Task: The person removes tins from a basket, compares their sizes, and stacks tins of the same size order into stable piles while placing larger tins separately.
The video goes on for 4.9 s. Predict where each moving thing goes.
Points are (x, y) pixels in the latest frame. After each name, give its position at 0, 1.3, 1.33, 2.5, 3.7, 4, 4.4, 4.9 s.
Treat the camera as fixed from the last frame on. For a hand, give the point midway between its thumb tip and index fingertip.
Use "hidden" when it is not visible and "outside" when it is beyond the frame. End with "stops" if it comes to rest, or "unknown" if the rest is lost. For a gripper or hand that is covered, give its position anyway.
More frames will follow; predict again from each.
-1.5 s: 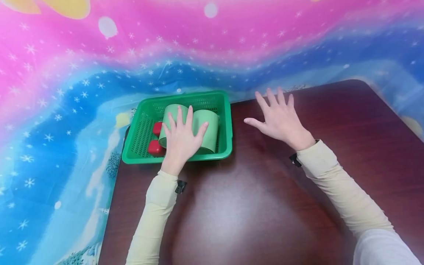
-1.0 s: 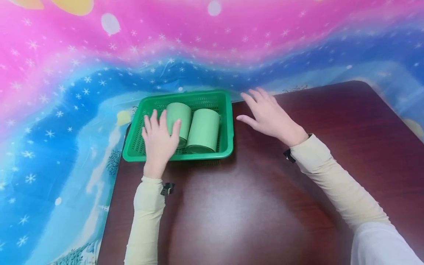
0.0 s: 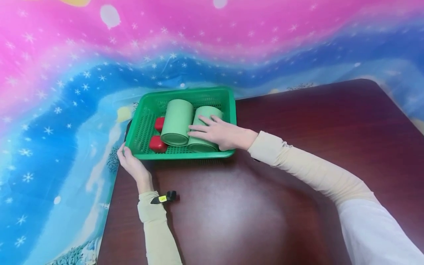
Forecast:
large light green cylindrical tin: (206, 127) (209, 114) (210, 111) (283, 101) (303, 103) (306, 103) (310, 102) (312, 100)
right hand: (206, 136) (212, 104) (214, 101) (302, 83) (318, 87) (320, 89) (325, 89) (326, 91)

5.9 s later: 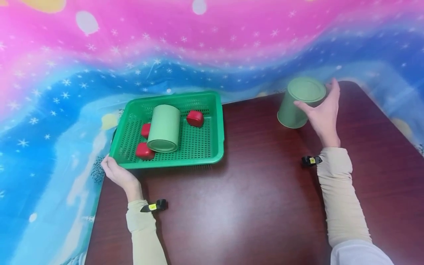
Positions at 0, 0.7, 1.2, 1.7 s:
right hand: (318, 87) (262, 76) (216, 84) (193, 102)

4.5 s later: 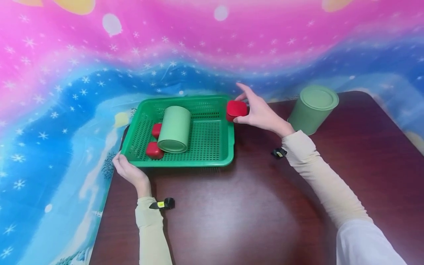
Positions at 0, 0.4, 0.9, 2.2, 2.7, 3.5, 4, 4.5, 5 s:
small red square tin: (237, 111) (250, 114) (255, 121) (258, 131) stops
right hand: (236, 101) (252, 103) (259, 112) (257, 122) (238, 107) (195, 119) (183, 127) (181, 134) (175, 139)

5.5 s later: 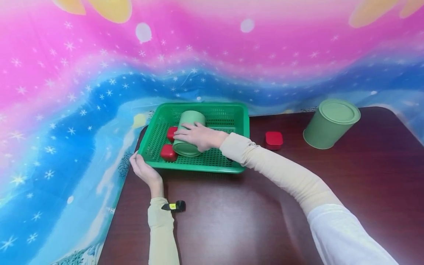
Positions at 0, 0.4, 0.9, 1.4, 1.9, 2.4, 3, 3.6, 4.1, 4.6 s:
large light green cylindrical tin: (189, 133) (190, 133) (193, 137) (182, 136) (204, 121) (247, 121) (295, 125) (319, 124) (326, 121) (328, 121)
right hand: (187, 142) (186, 142) (183, 145) (181, 128) (210, 107) (257, 102) (310, 105) (336, 103) (346, 100) (350, 99)

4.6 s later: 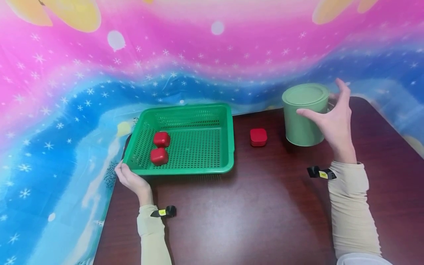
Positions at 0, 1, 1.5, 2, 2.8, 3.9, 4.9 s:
large light green cylindrical tin: (305, 115) (307, 120) (276, 120) (274, 123) (298, 130) (321, 131) (313, 135)
right hand: (322, 93) (322, 97) (284, 123) (271, 107) (298, 112) (336, 124) (311, 112)

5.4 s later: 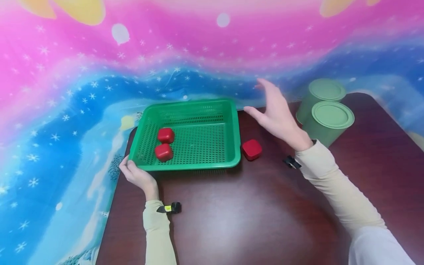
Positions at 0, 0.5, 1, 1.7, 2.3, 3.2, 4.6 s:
small red square tin: (164, 152) (164, 152) (164, 152) (164, 152) (164, 152) (161, 153) (164, 135)
right hand: (253, 93) (213, 98) (186, 105) (159, 122) (156, 141) (159, 155) (163, 131)

